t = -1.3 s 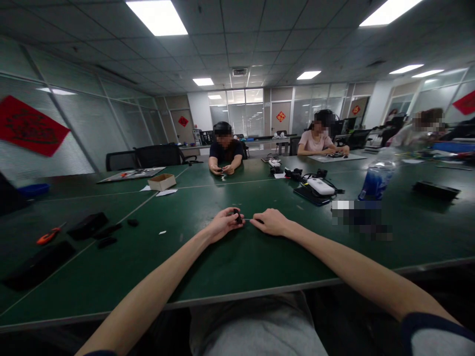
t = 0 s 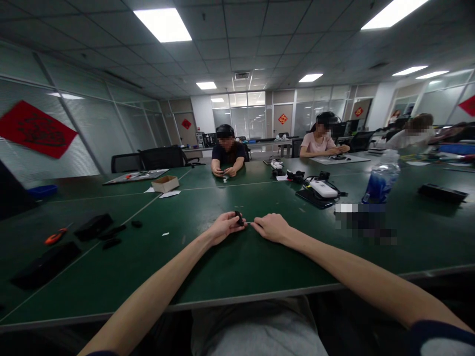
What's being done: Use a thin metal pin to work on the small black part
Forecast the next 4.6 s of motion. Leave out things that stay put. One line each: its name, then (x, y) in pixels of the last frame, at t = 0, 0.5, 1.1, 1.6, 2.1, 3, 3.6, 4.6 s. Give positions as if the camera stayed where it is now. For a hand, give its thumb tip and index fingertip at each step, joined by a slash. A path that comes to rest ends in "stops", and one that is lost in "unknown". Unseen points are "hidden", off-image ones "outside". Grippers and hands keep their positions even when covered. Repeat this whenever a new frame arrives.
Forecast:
thin metal pin tool with dark green handle: (252, 223) (262, 212) (253, 222) stops
right hand: (253, 227)/(260, 228) (262, 213)/(267, 217) (254, 223)/(259, 226) (255, 224)/(260, 227) (252, 226)/(258, 227) (254, 224)/(259, 227) stops

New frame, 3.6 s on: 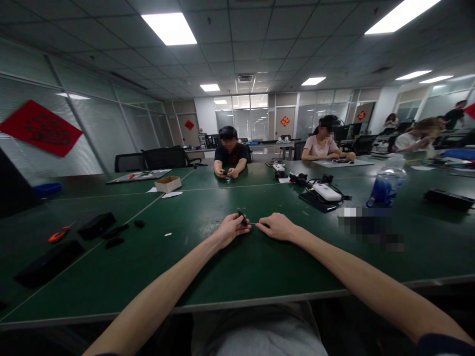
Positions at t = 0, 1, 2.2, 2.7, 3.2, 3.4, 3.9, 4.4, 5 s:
small black part: (243, 219) (244, 219) (243, 222) (253, 225) (243, 219) stops
thin metal pin tool with dark green handle: (257, 223) (256, 222) (253, 226) (262, 211) (256, 221) stops
left hand: (244, 216)/(246, 217) (244, 216)/(246, 216) (244, 219)/(245, 219) (254, 223)/(256, 224) (243, 215)/(245, 215) stops
right hand: (258, 226)/(263, 229) (258, 225)/(264, 227) (254, 228)/(261, 231) (263, 213)/(267, 218) (257, 222)/(260, 225) (256, 224)/(260, 228) (256, 226)/(262, 229) (255, 225)/(259, 227) (257, 224)/(264, 228)

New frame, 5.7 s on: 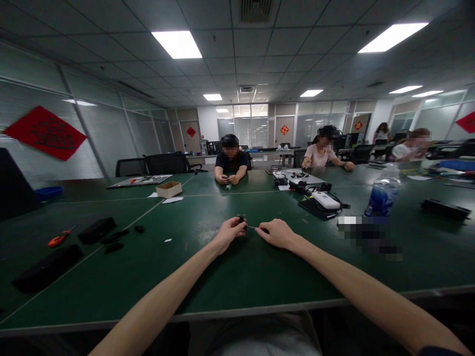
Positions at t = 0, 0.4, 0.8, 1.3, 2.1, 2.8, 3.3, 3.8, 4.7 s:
left hand: (246, 223)/(247, 221) (244, 223)/(245, 219) (246, 224)/(248, 222) (246, 225)/(247, 222) (246, 226)/(245, 224) (251, 229)/(252, 229) (247, 223)/(247, 225) stops
right hand: (257, 230)/(262, 234) (258, 230)/(262, 234) (257, 233)/(262, 236) (257, 233)/(262, 236) (257, 234)/(263, 237) (262, 222)/(266, 227) (258, 232)/(262, 235) stops

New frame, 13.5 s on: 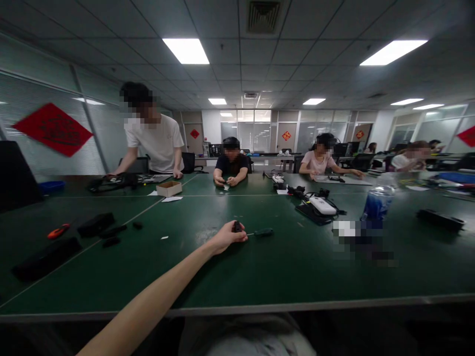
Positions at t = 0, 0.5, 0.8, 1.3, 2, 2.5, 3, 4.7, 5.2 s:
clear packet of biscuits: hidden (322, 353) (313, 348) (314, 345) (307, 349) (301, 346) (294, 350) (157, 205) (159, 203)

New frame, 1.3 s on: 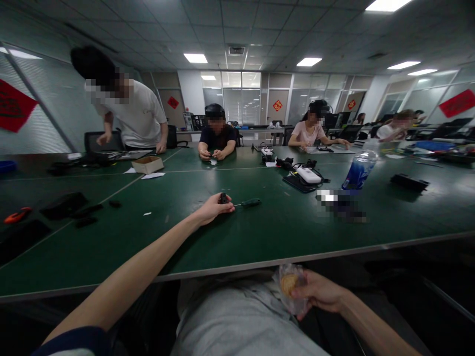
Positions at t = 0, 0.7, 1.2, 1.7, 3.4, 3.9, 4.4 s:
clear packet of biscuits: (292, 288) (286, 292) (281, 290) (275, 293) (132, 181) (134, 178) (137, 176)
right hand: (295, 298)/(284, 288) (289, 290)/(275, 269) (286, 292)/(272, 269) (279, 294)/(268, 270) (135, 181)/(135, 179) unknown

